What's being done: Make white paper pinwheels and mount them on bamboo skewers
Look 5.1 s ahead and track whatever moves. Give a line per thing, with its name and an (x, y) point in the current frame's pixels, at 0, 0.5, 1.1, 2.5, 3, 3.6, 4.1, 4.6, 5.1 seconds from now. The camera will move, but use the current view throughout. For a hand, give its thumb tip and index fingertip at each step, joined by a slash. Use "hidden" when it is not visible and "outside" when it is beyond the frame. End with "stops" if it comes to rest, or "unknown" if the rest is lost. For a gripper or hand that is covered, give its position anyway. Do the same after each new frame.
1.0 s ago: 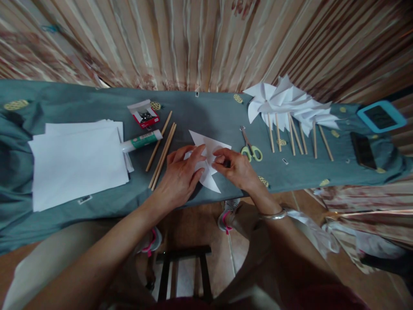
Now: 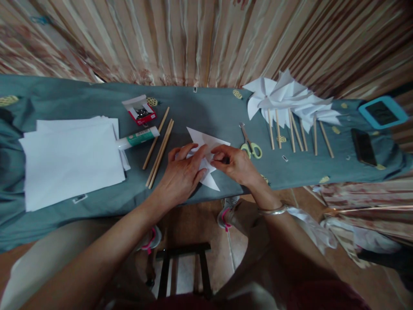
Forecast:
left hand: (204, 171)/(208, 149) (206, 172)/(210, 151) (208, 171)/(209, 152) (195, 185)/(195, 164) (201, 178)/(201, 162) (204, 179)/(204, 166) (204, 179)/(205, 167) (207, 180)/(210, 164) (207, 180)/(211, 164)
right hand: (213, 162)/(210, 155) (214, 162)/(209, 155) (214, 162)/(209, 155) (213, 158)/(213, 151) (219, 166)/(218, 164) (213, 163)/(211, 162) stops

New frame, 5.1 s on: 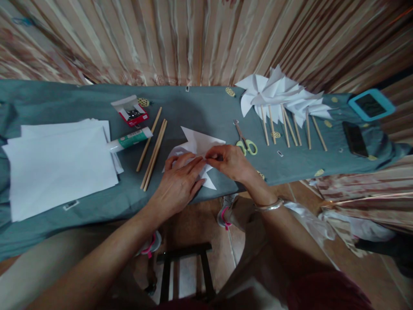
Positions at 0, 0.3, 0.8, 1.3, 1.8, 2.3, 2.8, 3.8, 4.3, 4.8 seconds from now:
left hand: (203, 180)/(207, 163) (204, 178)/(205, 162) (203, 171)/(201, 154) (196, 160)/(194, 141) (187, 157)/(185, 136) (185, 158)/(183, 137) (185, 164)/(185, 144) (190, 160)/(172, 128) (189, 163)/(174, 131) (187, 162)/(173, 135)
right hand: (208, 160)/(205, 161) (208, 160)/(205, 162) (205, 161)/(202, 163) (202, 163)/(198, 163) (203, 164)/(196, 160) (202, 165)/(194, 162) (209, 157)/(199, 153) (223, 153)/(216, 146) (203, 164)/(201, 167) (202, 168)/(202, 162)

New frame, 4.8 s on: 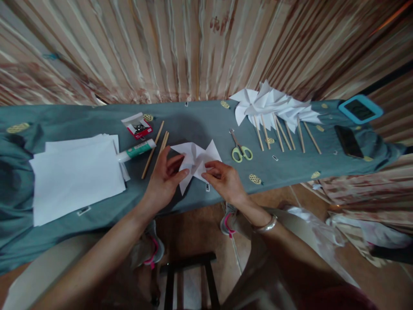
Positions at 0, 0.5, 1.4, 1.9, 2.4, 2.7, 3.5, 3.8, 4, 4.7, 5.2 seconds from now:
left hand: (188, 168)/(175, 145) (192, 186)/(200, 175) (191, 185)/(199, 158) (194, 183)/(202, 159) (194, 179)/(201, 160) (194, 178)/(202, 162) (196, 179)/(202, 169) (196, 178)/(203, 171) (197, 179)/(204, 174) (197, 181)/(202, 175) (198, 182)/(203, 175)
right hand: (202, 174)/(202, 169) (201, 175)/(202, 176) (202, 174)/(199, 175) (204, 174)/(199, 174) (217, 160)/(212, 162) (227, 158)/(222, 155) (229, 163)/(224, 160) (223, 161)/(222, 162) (224, 157)/(222, 158) (218, 165)/(215, 165) (209, 162)/(205, 164)

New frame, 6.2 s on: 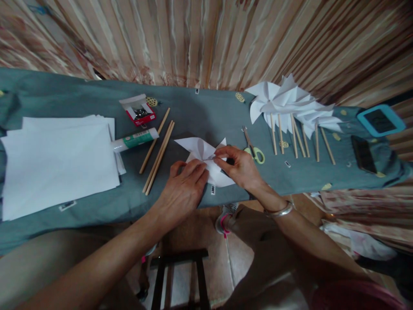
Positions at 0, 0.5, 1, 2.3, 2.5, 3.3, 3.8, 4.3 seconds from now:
left hand: (202, 183)/(208, 176) (202, 182)/(208, 175) (202, 183)/(209, 176) (204, 182)/(210, 173) (203, 181)/(211, 173) (199, 179)/(208, 164) (196, 178)/(207, 159) (190, 174)/(201, 151)
right hand: (216, 160)/(213, 157) (217, 159)/(213, 156) (216, 159)/(213, 156) (230, 153)/(223, 148) (226, 165)/(213, 159) (214, 172)/(203, 163) (213, 172)/(202, 166) (211, 168)/(206, 170)

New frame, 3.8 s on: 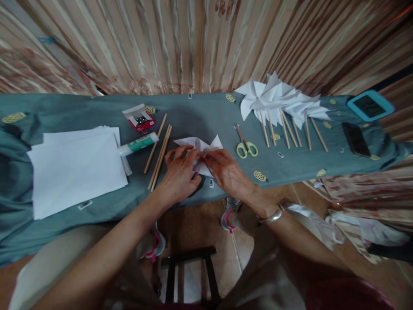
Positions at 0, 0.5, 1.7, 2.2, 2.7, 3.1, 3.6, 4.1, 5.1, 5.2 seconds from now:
white paper pinwheel: (201, 153) (200, 155) (195, 154) (200, 151) (195, 157) (188, 154) (181, 145) (173, 147) (168, 148) (167, 147)
left hand: (195, 174)/(203, 156) (189, 170)/(196, 148) (167, 166)/(172, 144) (176, 170)/(177, 160) (184, 155)/(196, 158) (184, 154)/(190, 152) (188, 160)/(181, 144) (178, 154)/(169, 142) (172, 149)/(164, 139) (169, 149)/(162, 141)
right hand: (210, 167)/(199, 163) (207, 163)/(204, 167) (199, 165)/(199, 166) (204, 164)/(203, 163) (202, 168)/(200, 163) (198, 172)/(193, 155) (194, 172)/(185, 153) (189, 172)/(178, 151) (192, 167)/(199, 127) (197, 163)/(208, 119)

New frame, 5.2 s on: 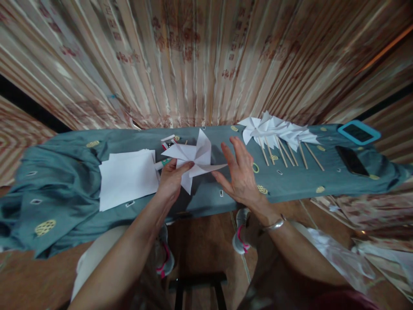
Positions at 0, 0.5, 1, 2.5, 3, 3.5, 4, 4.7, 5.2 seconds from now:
white paper pinwheel: (194, 162) (193, 168) (152, 160) (96, 148) (149, 152) (208, 155) (220, 157) stops
small metal thumbtack: hidden hidden hidden hidden (199, 153) (235, 156) (223, 169) (225, 166) hidden
left hand: (196, 163)/(190, 158) (194, 169)/(188, 160) (155, 163)/(147, 155) (92, 147)/(86, 145) (147, 153)/(140, 146) (206, 156)/(202, 147) (217, 160)/(214, 150) (220, 164)/(220, 154) (221, 166)/(221, 156)
right hand: (213, 173)/(221, 145) (202, 170)/(201, 160) (215, 155)/(210, 155) (170, 144)/(168, 147) (197, 151)/(200, 155) (234, 158)/(235, 158) (224, 168)/(224, 169) (226, 166)/(228, 168) (226, 169)/(228, 169)

